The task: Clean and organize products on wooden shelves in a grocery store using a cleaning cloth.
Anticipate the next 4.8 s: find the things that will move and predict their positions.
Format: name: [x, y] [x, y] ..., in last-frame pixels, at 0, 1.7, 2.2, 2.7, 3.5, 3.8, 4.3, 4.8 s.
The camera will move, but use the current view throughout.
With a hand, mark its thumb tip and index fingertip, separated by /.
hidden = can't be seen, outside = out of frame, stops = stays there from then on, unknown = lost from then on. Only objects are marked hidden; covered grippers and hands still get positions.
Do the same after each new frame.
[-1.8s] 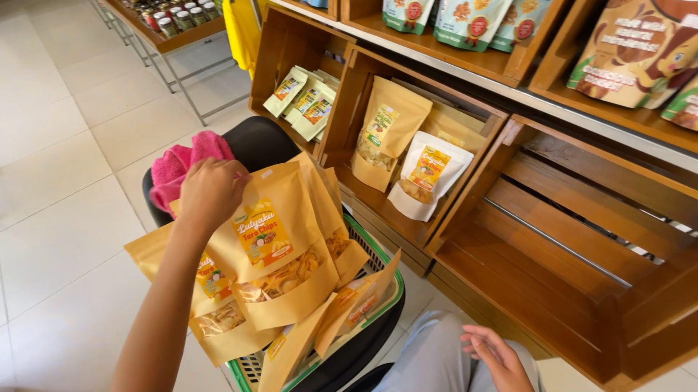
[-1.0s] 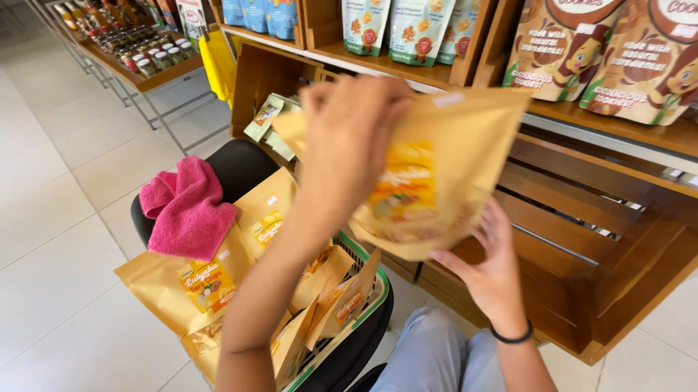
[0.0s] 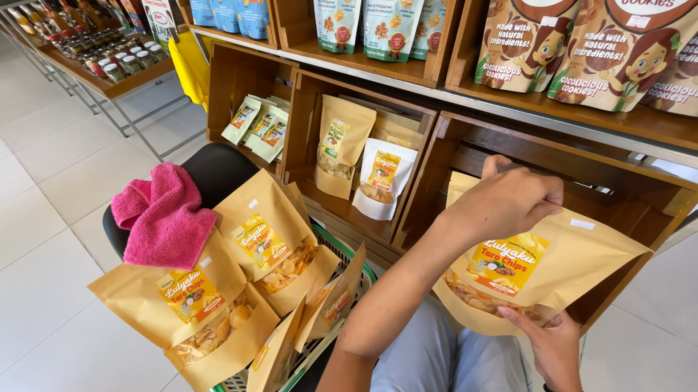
kraft taro chips pouch: [521, 259] [483, 174] [481, 177] [486, 180] stops
kraft taro chips pouch: [333, 299] [333, 299] [333, 299] [333, 299] [333, 299] [344, 290] [352, 273] [383, 237]
kraft taro chips pouch: [275, 351] [275, 351] [275, 351] [275, 351] [289, 339] [287, 334] [279, 356] [299, 336]
right hand: [506, 312]/[520, 292] [485, 212]/[489, 207] [482, 213]/[491, 208] [479, 228]/[511, 214] [370, 265]/[362, 241] [368, 257]/[363, 250] [378, 230]/[372, 219] [438, 190]/[431, 178]

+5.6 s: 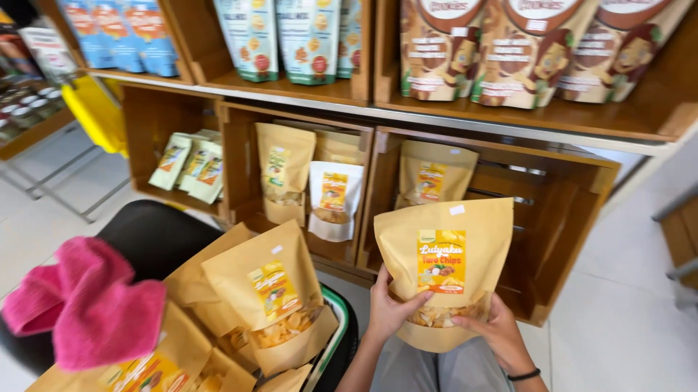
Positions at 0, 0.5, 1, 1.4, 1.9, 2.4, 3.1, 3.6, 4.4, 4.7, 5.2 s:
kraft taro chips pouch: [442, 270] [477, 231] [441, 198] [436, 199] stops
kraft taro chips pouch: [286, 381] [286, 381] [286, 381] [286, 381] [286, 381] [286, 381] outside outside [285, 340] [395, 281] [450, 219]
left hand: [431, 291]/[409, 259] [422, 280]/[374, 236] [396, 349]/[357, 304] [372, 363]/[356, 337] [370, 363]/[354, 340] outside outside outside [214, 339]/[212, 327] [341, 256]/[326, 230] [309, 317]/[294, 291]
right hand: [456, 319]/[466, 288] [484, 270]/[487, 260] [444, 229]/[456, 218] [439, 229]/[450, 218] [437, 234]/[454, 221] [365, 317]/[363, 261] [294, 380]/[285, 377] [272, 352]/[264, 345] [332, 361]/[324, 313] [414, 310]/[415, 282] [460, 236]/[461, 228]

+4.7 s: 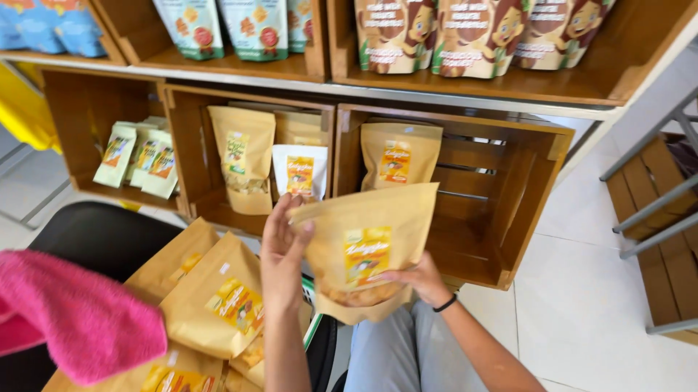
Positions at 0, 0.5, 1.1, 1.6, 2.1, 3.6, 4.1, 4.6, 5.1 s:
kraft taro chips pouch: [365, 250] [414, 188] [400, 184] [398, 184] [397, 184] [402, 168] [449, 183] [464, 181] [464, 185]
kraft taro chips pouch: [224, 299] [224, 299] [224, 299] [224, 299] [239, 294] [351, 194] [379, 190] stops
left hand: [308, 230]/[290, 205] [281, 297]/[264, 273] [258, 356]/[241, 339] [257, 369]/[243, 352] [277, 346]/[262, 327] [356, 256]/[345, 235] [366, 245]/[361, 226] stops
right hand: [386, 277]/[385, 252] [424, 203]/[425, 196] [406, 197]/[408, 191] [406, 197]/[410, 189] [405, 212]/[411, 201] [406, 196]/[419, 189] [448, 207]/[459, 202] [473, 200]/[491, 194] [472, 201]/[497, 199]

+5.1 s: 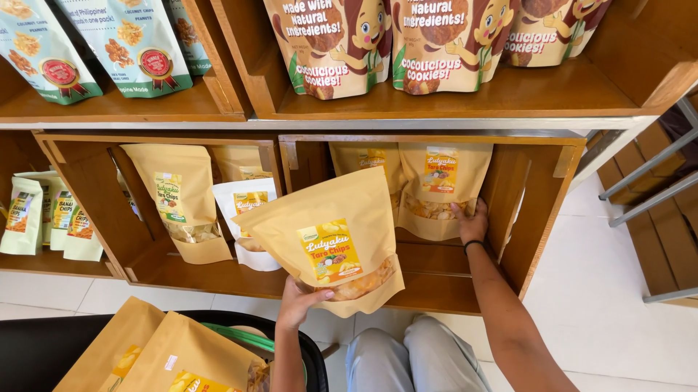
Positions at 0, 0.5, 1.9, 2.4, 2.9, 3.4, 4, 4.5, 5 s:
kraft taro chips pouch: [330, 245] [381, 219] [360, 196] stops
kraft taro chips pouch: [196, 365] [196, 365] [196, 365] outside outside outside [447, 237] [449, 200] [443, 194]
left hand: [331, 292]/[325, 265] [369, 262]/[363, 239] outside/[292, 368] outside outside [236, 377]/[222, 359] [405, 222]/[381, 206] [433, 234]/[409, 208] [430, 229]/[397, 200]
right hand: [452, 203]/[478, 196] [404, 269]/[409, 236] [377, 227]/[381, 214] [394, 234]/[406, 210] [382, 302]/[394, 263] [369, 376]/[373, 298] [451, 261]/[458, 237] [456, 226]/[476, 204] [449, 223]/[475, 204]

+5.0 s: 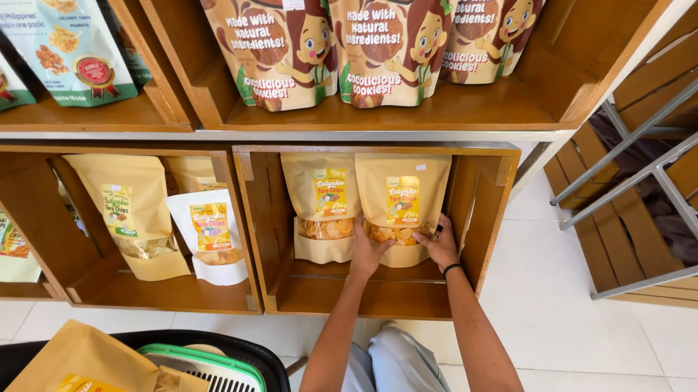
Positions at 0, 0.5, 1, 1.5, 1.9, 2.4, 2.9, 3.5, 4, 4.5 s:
kraft taro chips pouch: [324, 205] [325, 202] [324, 206] [271, 262] stops
kraft taro chips pouch: [400, 207] [399, 204] [396, 218] [361, 328] stops
kraft taro chips pouch: outside outside outside outside outside outside outside outside outside [343, 256]
left hand: [394, 241]/[361, 213] [343, 256]/[312, 247] [337, 267]/[312, 254] outside outside outside outside outside outside outside
right hand: [413, 234]/[437, 214] [388, 250]/[400, 248] [374, 267]/[380, 257] [239, 390]/[240, 362] outside outside outside outside outside/[304, 384] [362, 296]/[370, 276]

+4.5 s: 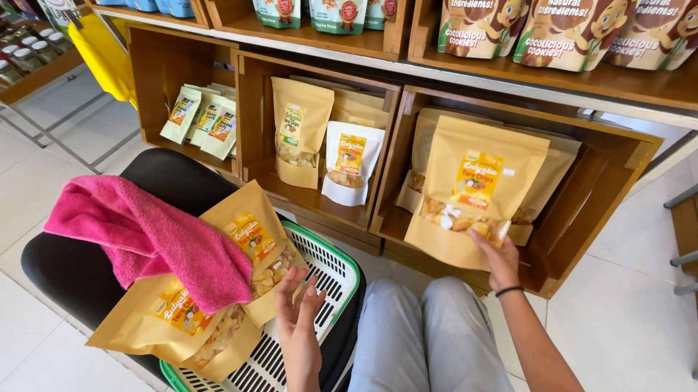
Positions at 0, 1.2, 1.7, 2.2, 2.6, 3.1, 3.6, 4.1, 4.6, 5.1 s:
kraft taro chips pouch: [474, 191] [456, 179] [454, 179] [455, 180] [451, 180] [454, 179] [452, 187] stops
kraft taro chips pouch: [180, 321] [180, 321] [176, 325] [179, 321] [177, 328] [137, 355] [156, 369] [225, 340] [317, 287] [339, 275]
left hand: [308, 292]/[294, 271] [231, 325]/[218, 316] [190, 353]/[173, 352] [168, 335]/[142, 351] [195, 332]/[173, 334] [164, 358]/[129, 375] outside outside/[194, 376] [310, 346]/[271, 314] [332, 331]/[300, 301]
right hand: [472, 235]/[481, 226] [449, 223]/[466, 207] [449, 226]/[473, 214] [443, 233]/[472, 216] [442, 235]/[472, 213] [427, 237]/[472, 212] [334, 273]/[357, 219] [297, 376]/[277, 320] [355, 323]/[349, 289] [373, 306]/[369, 280]

